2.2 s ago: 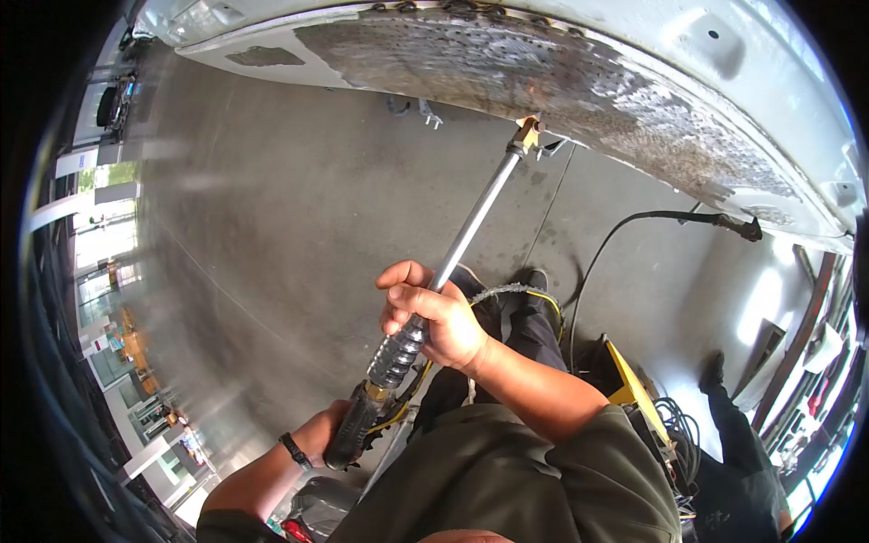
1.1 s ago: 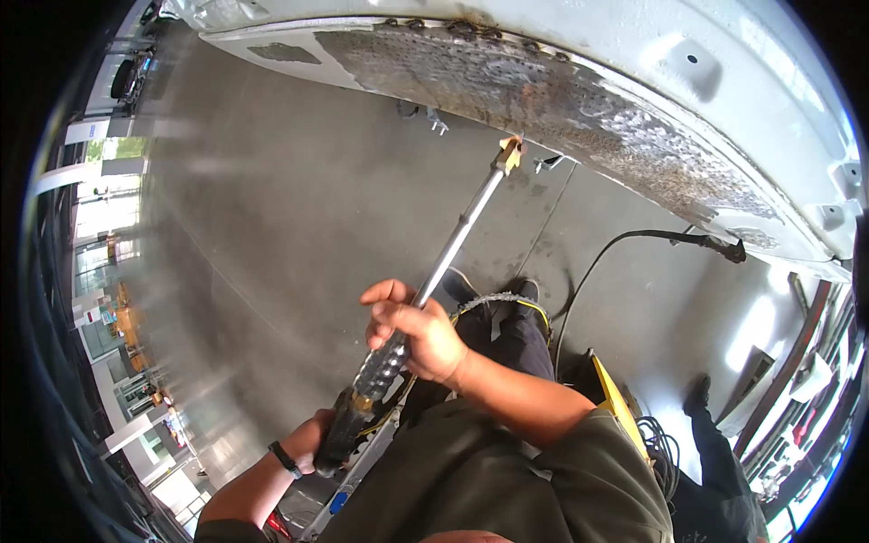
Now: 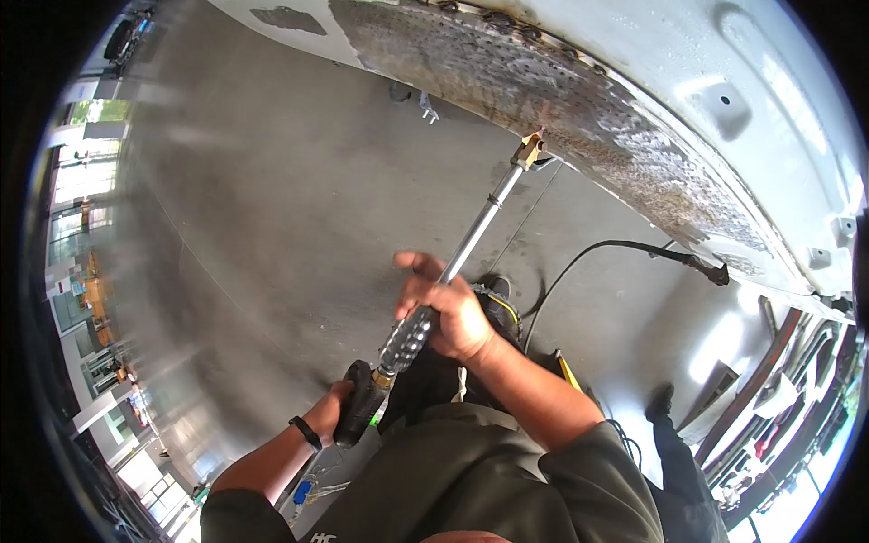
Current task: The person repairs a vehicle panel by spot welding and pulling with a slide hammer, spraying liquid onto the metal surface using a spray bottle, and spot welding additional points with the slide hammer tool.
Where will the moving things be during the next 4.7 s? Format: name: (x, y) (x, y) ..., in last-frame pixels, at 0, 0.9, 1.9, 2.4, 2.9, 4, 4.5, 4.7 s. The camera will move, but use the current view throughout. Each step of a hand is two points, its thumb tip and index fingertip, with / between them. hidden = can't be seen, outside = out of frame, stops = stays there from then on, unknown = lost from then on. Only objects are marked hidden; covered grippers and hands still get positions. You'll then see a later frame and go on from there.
slide hammer spot welding gun: (444, 278) (447, 284) (443, 315) (454, 271) (450, 271) (458, 267) (458, 268) (458, 298)
left hand: (352, 381)/(373, 397) (357, 379)/(372, 392) (350, 384)/(370, 399) (368, 366)/(382, 380) (362, 359)/(384, 378) (378, 369)/(390, 388) (370, 367)/(388, 394) (375, 378)/(389, 401)
right hand: (419, 292)/(400, 260) (401, 296)/(389, 283) (385, 342)/(376, 324) (403, 294)/(392, 280) (471, 202)/(456, 176) (416, 297)/(400, 275) (439, 283)/(424, 254) (416, 323)/(407, 310)

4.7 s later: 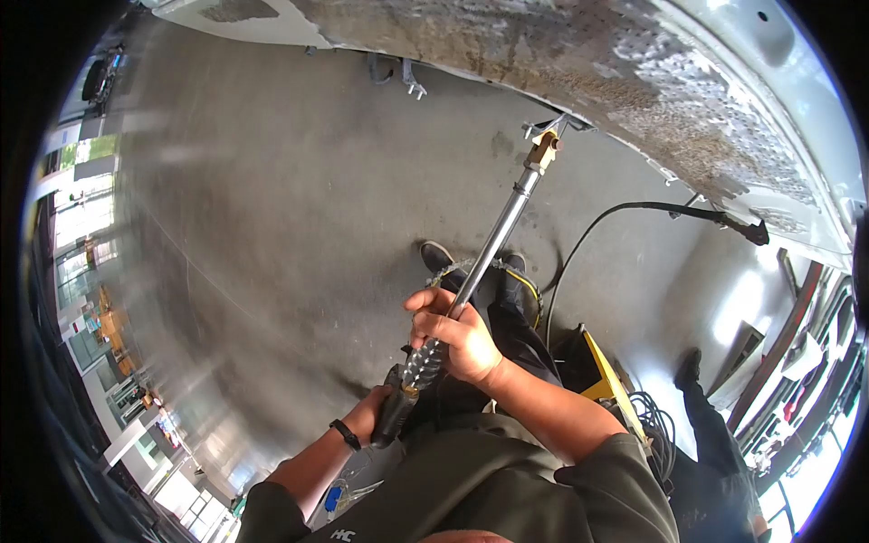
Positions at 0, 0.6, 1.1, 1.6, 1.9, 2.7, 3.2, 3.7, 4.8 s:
slide hammer spot welding gun: (468, 285) (462, 255) (466, 253) (466, 249) (463, 249) (478, 277) (465, 252) stops
left hand: (387, 383)/(405, 406) (389, 371)/(412, 392) (391, 372)/(410, 391) (387, 364)/(408, 382) (394, 366)/(409, 383) (385, 375)/(409, 394) (394, 369)/(411, 387) stops
right hand: (419, 323)/(408, 308) (417, 297)/(404, 284) (485, 141)/(459, 122) (414, 294)/(392, 274) (414, 294)/(393, 274) (417, 322)/(401, 305) (410, 295)/(393, 280) (436, 249)/(412, 223) (408, 294)/(392, 279)

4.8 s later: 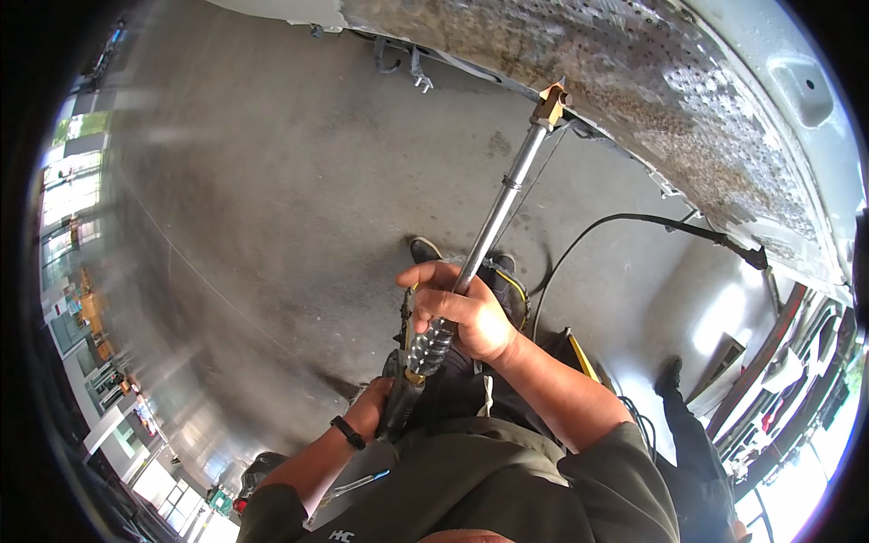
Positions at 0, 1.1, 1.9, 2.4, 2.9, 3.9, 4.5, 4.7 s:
slide hammer spot welding gun: (475, 258) (474, 283) (437, 284) (411, 305) (426, 291) (431, 316) (450, 319) (462, 318)
left hand: (391, 372)/(407, 386) (383, 394)/(405, 407) (340, 411)/(367, 436) (262, 433)/(300, 463) (312, 443)/(337, 457) (306, 448)/(337, 475) (328, 417)/(355, 437) (352, 394)/(365, 414)
right hand: (424, 301)/(405, 282) (417, 331)/(398, 311) (419, 304)/(393, 248) (381, 317)/(343, 287) (394, 318)/(354, 278) (538, 153)/(489, 122) (394, 422)/(376, 381) (408, 444)/(397, 387)

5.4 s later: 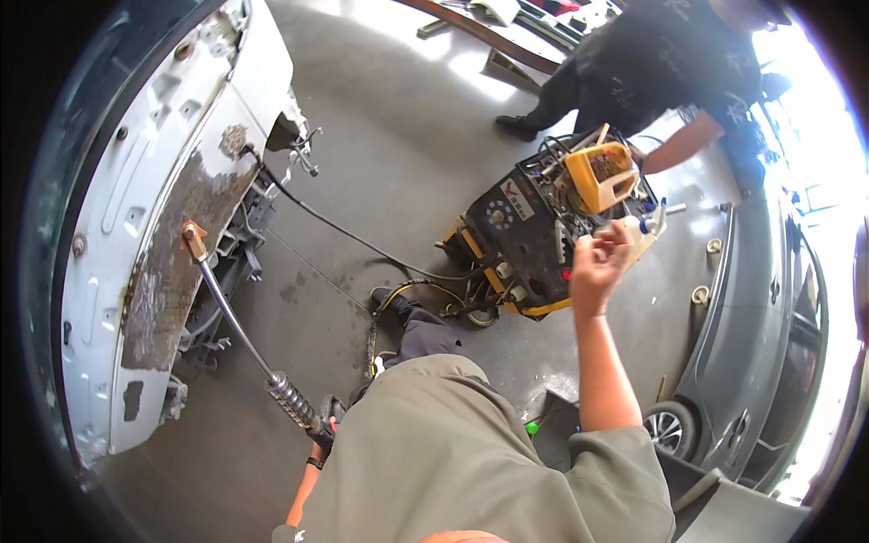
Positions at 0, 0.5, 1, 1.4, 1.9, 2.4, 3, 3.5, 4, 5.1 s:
slide hammer spot welding gun: (242, 334) (306, 306) (293, 346) (302, 391) stops
white spray bottle with blue nozzle: (633, 239) (624, 232) (310, 313) (239, 392) (232, 417) (236, 420) (244, 416) stops
left hand: (327, 408)/(337, 410) (337, 404)/(347, 403) (358, 438)/(359, 431) (381, 459)/(383, 451) (380, 461)/(385, 453) (379, 465)/(385, 458) (379, 465)/(384, 461) (379, 466)/(381, 462) (381, 462)/(385, 455) (371, 463)/(377, 454)
right hand: (584, 239)/(612, 221) (630, 207)/(634, 205) (324, 282)/(305, 267) (246, 368)/(229, 367) (233, 389)/(222, 388) (236, 392)/(226, 389) (242, 385)/(234, 385) stops

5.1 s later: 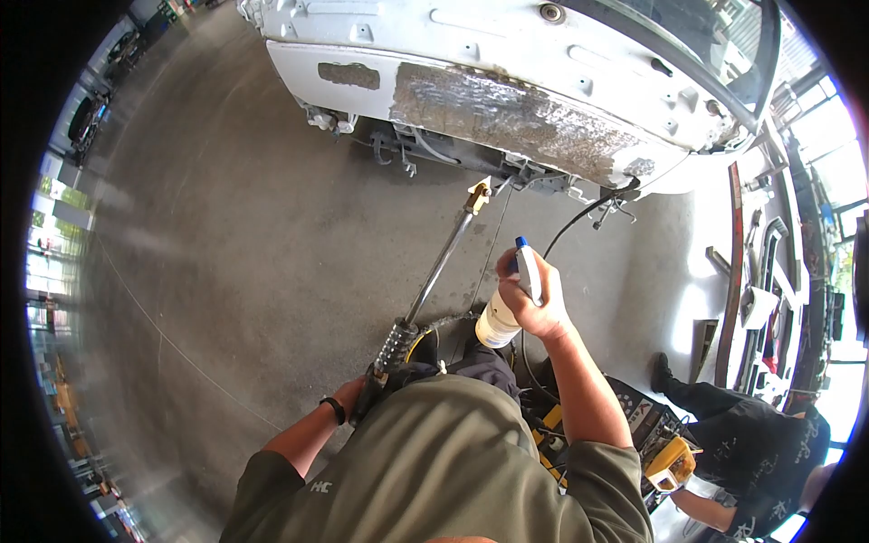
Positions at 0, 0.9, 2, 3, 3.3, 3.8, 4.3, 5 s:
slide hammer spot welding gun: (424, 292) (423, 291) (422, 290) (425, 289) (427, 288) (433, 286) (423, 284) (418, 244)
white spray bottle with blue nozzle: (504, 308) hidden (503, 315) (503, 324) (508, 325) (510, 330) (499, 327) (657, 431)
left hand: (375, 380)/(384, 382) (372, 378)/(381, 383) (377, 382)/(383, 385) (373, 381)/(380, 385) (375, 377)/(384, 382) (374, 375)/(383, 379) (370, 374)/(373, 377) (369, 342)/(375, 338)

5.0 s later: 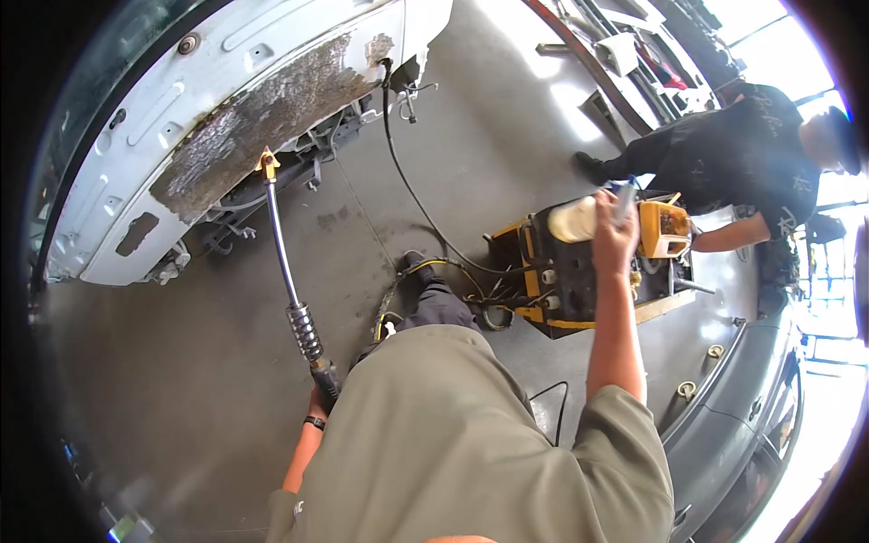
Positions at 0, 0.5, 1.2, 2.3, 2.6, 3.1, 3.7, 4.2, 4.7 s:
slide hammer spot welding gun: (288, 278) (279, 260) (323, 267) (310, 253) (305, 241) (304, 233) (294, 240) (288, 239) (284, 236)
white spray bottle with blue nozzle: (587, 217) (681, 281) (659, 280) hidden hidden hidden hidden hidden hidden
left hand: (331, 378)/(333, 370) (335, 364)/(334, 355) (335, 365)/(339, 364) (349, 343)/(372, 344) (335, 343)/(353, 340) (344, 332)/(356, 331) (340, 340)/(353, 340) (340, 355)/(360, 350) (334, 356)/(347, 353)
right hand: (599, 196)/(604, 193) (703, 265)/(704, 271) (691, 257)/(698, 259) (283, 253)/(284, 261) (274, 241)/(275, 252) (279, 235)/(280, 245) (269, 237)/(272, 245) (251, 183)/(243, 196) (247, 180)/(240, 191)

